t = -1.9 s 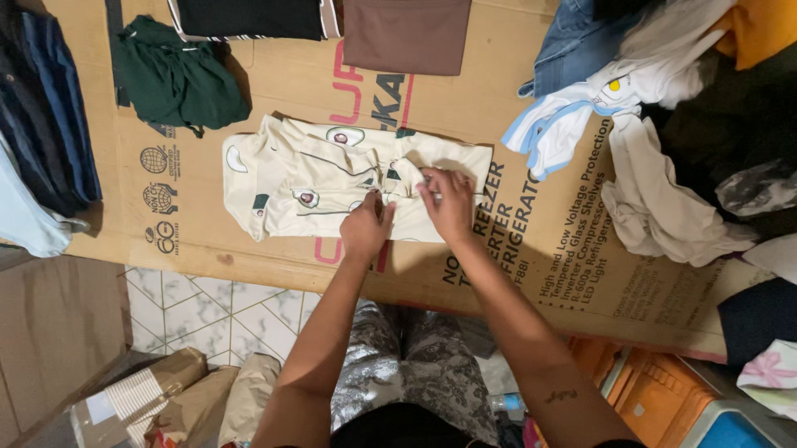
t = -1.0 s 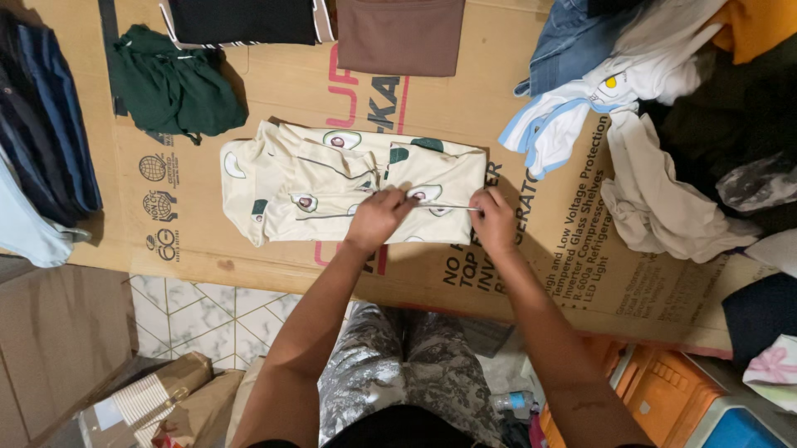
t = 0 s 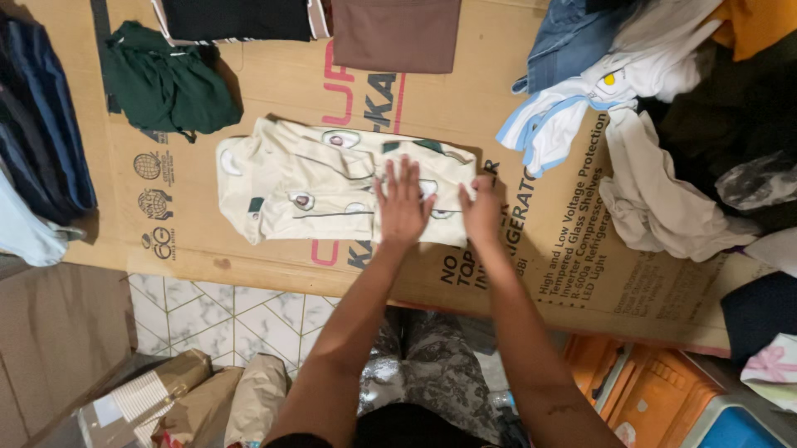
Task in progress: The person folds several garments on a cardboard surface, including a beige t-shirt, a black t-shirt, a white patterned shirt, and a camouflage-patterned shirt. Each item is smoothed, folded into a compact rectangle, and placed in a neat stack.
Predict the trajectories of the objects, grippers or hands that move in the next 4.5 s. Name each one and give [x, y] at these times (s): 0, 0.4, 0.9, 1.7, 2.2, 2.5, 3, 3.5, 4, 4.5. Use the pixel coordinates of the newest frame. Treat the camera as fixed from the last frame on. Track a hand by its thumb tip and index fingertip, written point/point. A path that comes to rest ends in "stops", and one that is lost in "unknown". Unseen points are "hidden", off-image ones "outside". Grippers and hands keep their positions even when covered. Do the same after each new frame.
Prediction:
cream avocado-print shirt: [346, 184] [452, 180] [393, 169] [402, 144] [420, 160] [420, 156] [376, 128] outside outside outside
left hand: [437, 193]/[416, 159] [435, 165]/[438, 147] [374, 160]/[385, 152] [351, 156]/[405, 165] [357, 153]/[376, 161] [382, 187]/[373, 176] [332, 136]/[321, 116] outside outside [382, 35]/outside
right hand: [463, 187]/[475, 186] [572, 190]/[584, 182] [394, 187]/[409, 160] [428, 196]/[436, 175] [448, 211]/[458, 193] [453, 187]/[480, 169] [414, 137]/[431, 125] outside outside [440, 70]/[461, 23]

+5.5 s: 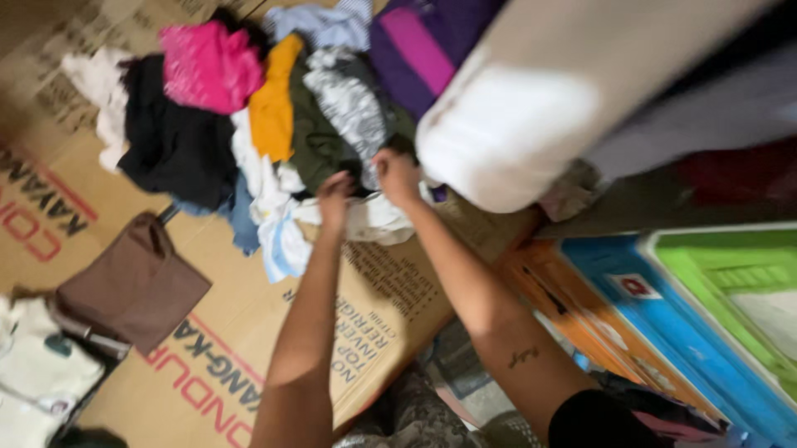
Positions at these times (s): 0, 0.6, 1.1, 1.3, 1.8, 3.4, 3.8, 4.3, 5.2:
gray camouflage-patterned shirt: [349, 106] [328, 109] [281, 159] [211, 244] outside outside [210, 346] [240, 321] [253, 311]
left hand: [344, 180]/[347, 174] [348, 151]/[335, 148] [258, 182]/[244, 168] [215, 259]/[167, 207] outside outside outside/[253, 438] [310, 386]/[282, 371] [217, 294]/[205, 277]
right hand: [381, 163]/[379, 163] [390, 241]/[385, 231] [375, 212]/[370, 197] [299, 217]/[276, 187] [168, 344]/[137, 302] [89, 250]/[84, 231] [347, 318]/[332, 327] [329, 353]/[309, 336] [267, 245]/[261, 244]

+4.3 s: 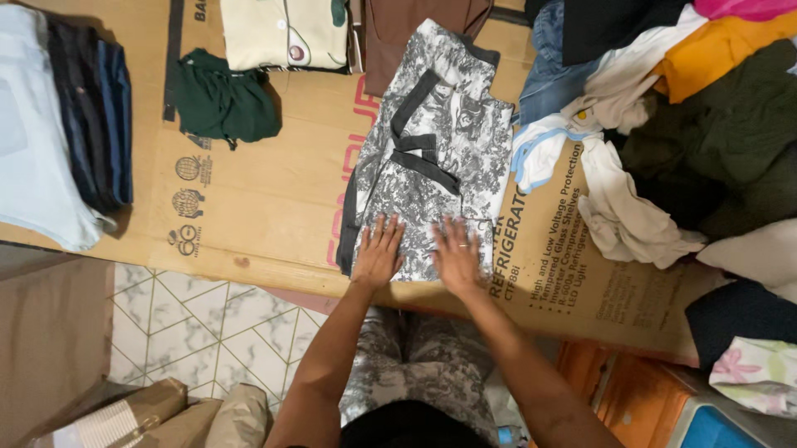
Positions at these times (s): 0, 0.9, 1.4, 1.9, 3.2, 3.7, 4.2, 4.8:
gray camouflage-patterned shirt: [430, 162] [440, 169] [438, 160] [422, 202] [414, 208] stops
left hand: [401, 260]/[398, 226] [423, 115]/[434, 92] [426, 46]/[420, 34] [362, 252]/[377, 252] [405, 216]/[399, 187] [365, 270]/[372, 260] [384, 230]/[374, 208] [373, 212]/[357, 195]
right hand: [436, 256]/[439, 229] [504, 133]/[499, 126] [492, 126]/[498, 112] [488, 226]/[484, 219] [438, 204]/[450, 186] [422, 263]/[418, 255] [430, 213]/[443, 200] [433, 211]/[453, 198]

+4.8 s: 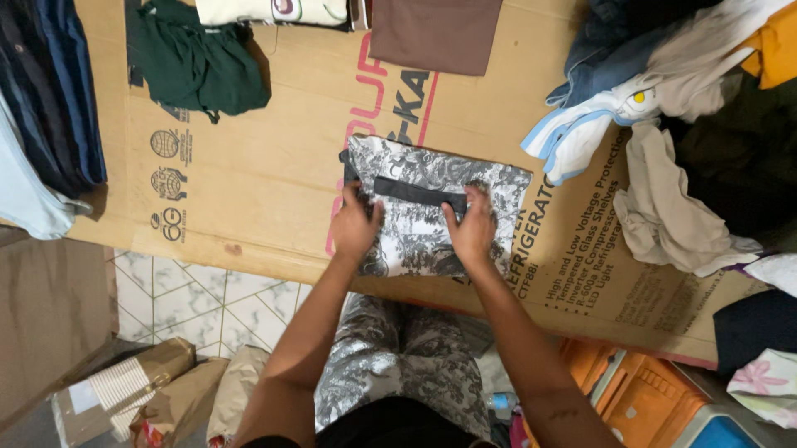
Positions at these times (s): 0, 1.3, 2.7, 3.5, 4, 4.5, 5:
gray camouflage-patterned shirt: [430, 209] [476, 184] [387, 33] [400, 162] [411, 172] [409, 165] [406, 159]
left hand: [383, 206]/[365, 185] [427, 178]/[415, 172] [326, 86]/[332, 65] [375, 144]/[365, 121] [444, 230]/[460, 201] [366, 229]/[338, 211] [327, 147]/[319, 147]
right hand: [450, 205]/[474, 191] [449, 270]/[434, 254] [443, 105]/[459, 48] [426, 150]/[419, 144] [513, 168]/[502, 161] [434, 195]/[435, 170] [425, 196]/[425, 161]

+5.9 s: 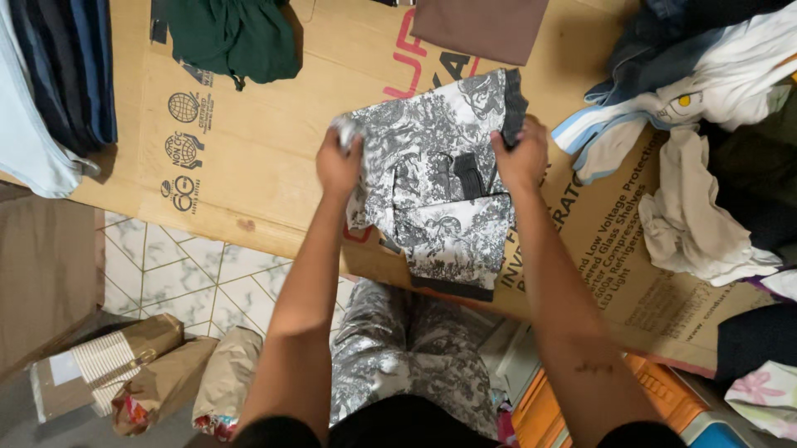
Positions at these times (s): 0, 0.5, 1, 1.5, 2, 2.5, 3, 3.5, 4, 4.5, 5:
gray camouflage-patterned shirt: [436, 180] [440, 152] [438, 156] [436, 148] [434, 146] [438, 115] [439, 124] [407, 170] [440, 158] [448, 171] [485, 124]
left hand: [357, 132]/[341, 124] [393, 195]/[384, 162] [380, 241]/[387, 236] [385, 250]/[396, 238] [373, 221]/[378, 205] [372, 138]/[369, 135] [373, 155]/[340, 135] [359, 201]/[349, 177] [451, 183]/[443, 150] [446, 202]/[436, 159] [468, 182]/[472, 141]
right hand: [501, 132]/[527, 117] [479, 201]/[481, 192] [452, 279]/[449, 269] [463, 227]/[450, 218] [474, 241]/[467, 232] [502, 122]/[528, 98] [459, 150]/[475, 120] [404, 188]/[409, 159] [471, 166]/[475, 158] [451, 166]/[492, 149] [517, 155]/[495, 134]

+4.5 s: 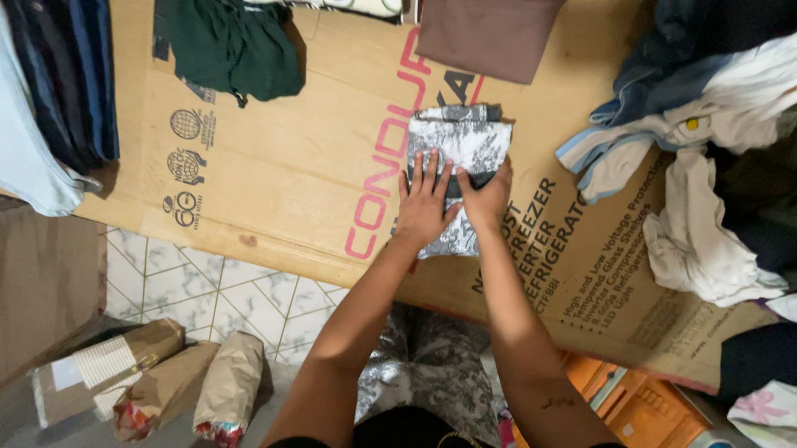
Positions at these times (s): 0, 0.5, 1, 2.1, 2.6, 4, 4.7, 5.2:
gray camouflage-patterned shirt: [457, 177] [502, 133] [440, 148] outside outside outside stops
olive green garment: [762, 184] [762, 184] [762, 184] [762, 184] [762, 184] [761, 247] [614, 288] [600, 272]
left hand: [455, 205]/[445, 161] [478, 187]/[482, 145] [419, 195]/[416, 174] outside outside [779, 205]/[742, 161] [669, 235]/[657, 213] [619, 252]/[614, 225]
right hand: [460, 169]/[502, 151] [529, 160]/[506, 137] [504, 164]/[507, 156] outside outside [579, 316]/[580, 301] [633, 270]/[673, 247] [632, 235]/[613, 219]

